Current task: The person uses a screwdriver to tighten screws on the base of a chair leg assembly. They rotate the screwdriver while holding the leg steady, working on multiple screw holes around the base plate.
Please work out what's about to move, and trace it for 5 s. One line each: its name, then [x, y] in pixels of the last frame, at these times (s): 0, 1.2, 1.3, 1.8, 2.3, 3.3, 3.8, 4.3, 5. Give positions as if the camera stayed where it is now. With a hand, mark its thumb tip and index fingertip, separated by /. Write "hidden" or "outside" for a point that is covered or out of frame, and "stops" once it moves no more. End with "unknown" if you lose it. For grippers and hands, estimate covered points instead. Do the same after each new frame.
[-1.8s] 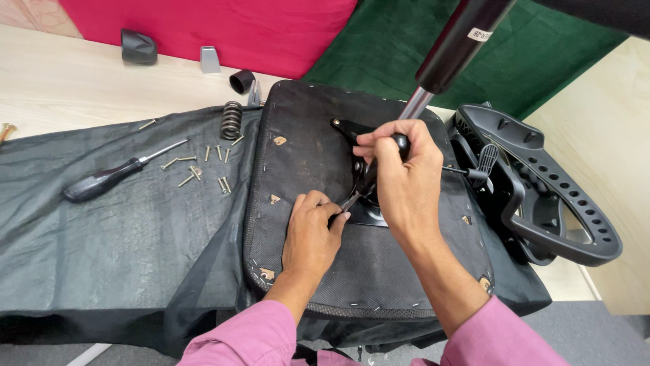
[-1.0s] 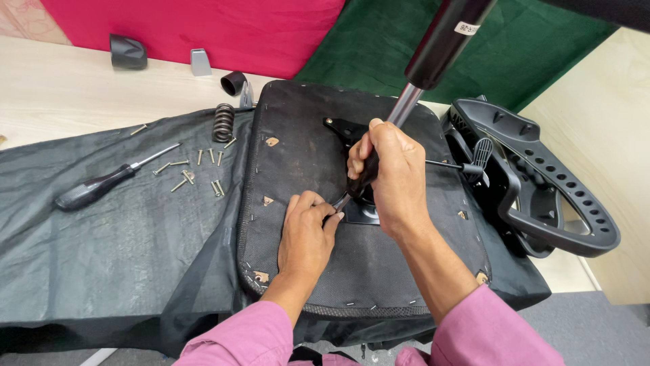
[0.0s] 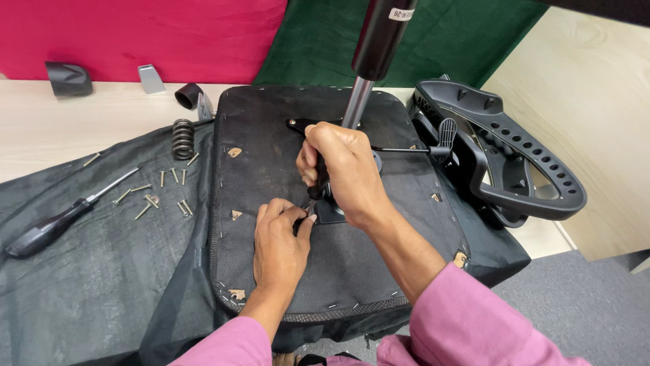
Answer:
right hand: [311, 131]/[315, 162] [301, 121]/[306, 163] [312, 111]/[319, 169] [293, 132]/[309, 132] [298, 159]/[308, 128] [317, 143]/[327, 121] [339, 140]/[342, 113] [326, 143]/[336, 119] [334, 145]/[339, 121]

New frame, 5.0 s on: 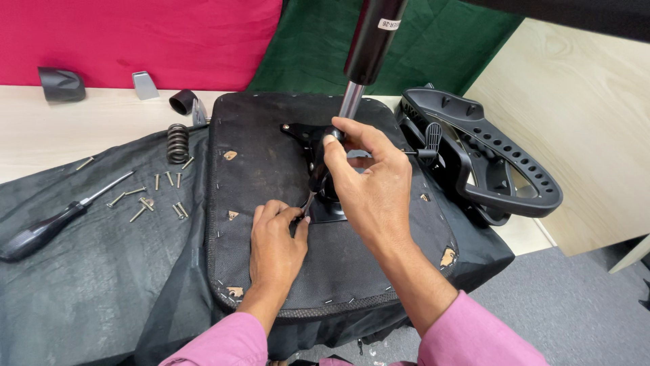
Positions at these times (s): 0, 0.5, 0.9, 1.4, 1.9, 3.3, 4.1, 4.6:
right hand: [331, 142]/[335, 121] [323, 139]/[331, 119] [347, 139]/[355, 120] [353, 135]/[351, 116] [335, 139]/[344, 122] [312, 149]/[324, 130] [317, 157]/[327, 135] [330, 148]/[340, 131]

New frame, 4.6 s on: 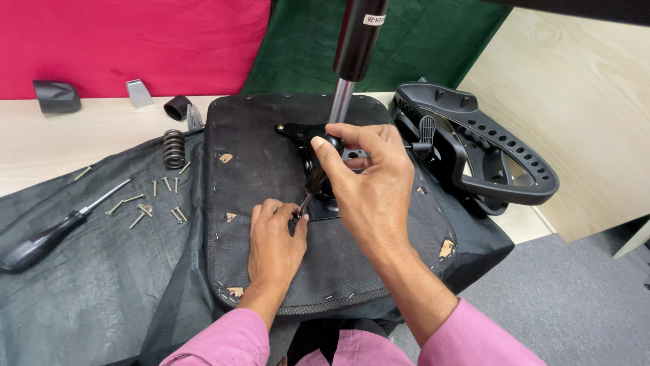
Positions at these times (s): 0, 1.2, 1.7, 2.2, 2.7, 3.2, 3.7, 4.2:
black-handled screwdriver: [317, 176] [318, 175] [318, 178] [320, 174] [310, 172] [302, 169] [309, 168] [312, 170]
right hand: [320, 143]/[329, 126] [329, 146]/[331, 120] [316, 150]/[328, 125] [326, 143]/[334, 120] [320, 138]/[321, 116] [296, 132]/[311, 109] [314, 126]/[322, 102] [325, 139]/[325, 117]

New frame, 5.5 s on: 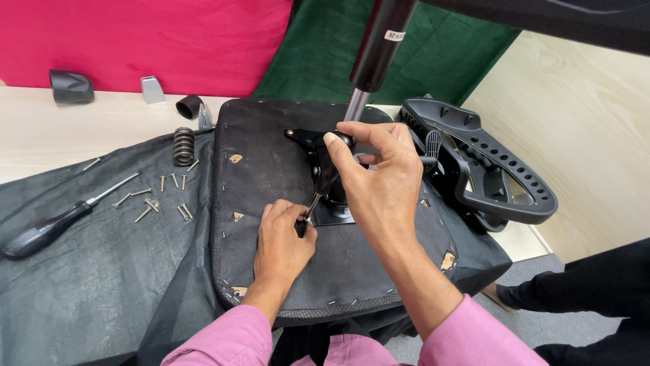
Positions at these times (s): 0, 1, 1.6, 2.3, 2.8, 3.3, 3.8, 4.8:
right hand: [333, 137]/[341, 122] [335, 147]/[344, 129] [339, 137]/[348, 112] [331, 135]/[341, 118] [347, 142]/[348, 119] [326, 150]/[339, 129] [338, 138]/[351, 126] [345, 148]/[348, 129]

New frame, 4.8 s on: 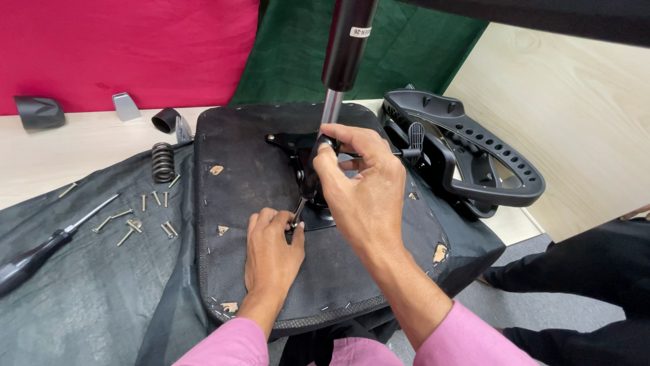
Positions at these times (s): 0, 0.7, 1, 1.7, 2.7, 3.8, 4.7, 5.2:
black-handled screwdriver: [312, 180] [307, 182] [310, 179] [310, 179] [295, 190] [313, 177] [314, 182] [319, 177]
left hand: [301, 229]/[296, 226] [300, 229]/[294, 224] [300, 228]/[296, 225] [300, 228]/[295, 226] [304, 227]/[293, 220] [308, 226]/[301, 212] [309, 225]/[302, 212] [308, 226]/[301, 207]
right hand: [322, 152]/[324, 132] [313, 150]/[318, 130] [316, 145]/[317, 125] [316, 144]/[321, 119] [285, 191]/[289, 147] [312, 160]/[322, 121] [311, 164]/[323, 126] [318, 156]/[332, 117]

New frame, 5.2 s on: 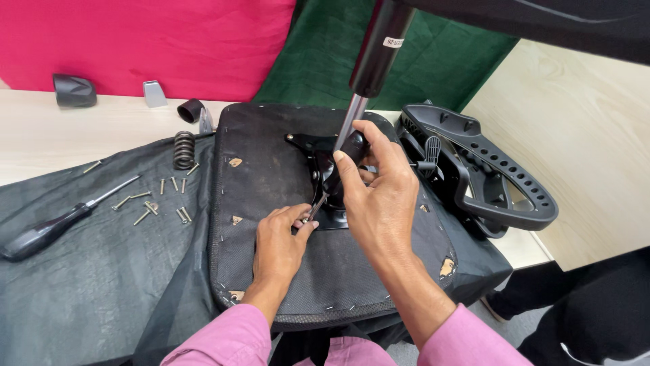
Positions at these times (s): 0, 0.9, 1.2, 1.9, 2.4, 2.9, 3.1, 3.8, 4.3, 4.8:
black-handled screwdriver: [336, 175] [334, 175] [334, 175] [334, 177] [319, 172] [320, 173] [323, 170] [318, 174] stops
right hand: [338, 155]/[356, 119] [336, 157]/[353, 121] [336, 158]/[354, 121] [339, 157]/[356, 122] [324, 150]/[337, 113] [322, 146]/[335, 118] [333, 145]/[338, 115] [317, 142]/[335, 116] [325, 142]/[338, 109] [314, 148]/[332, 122]

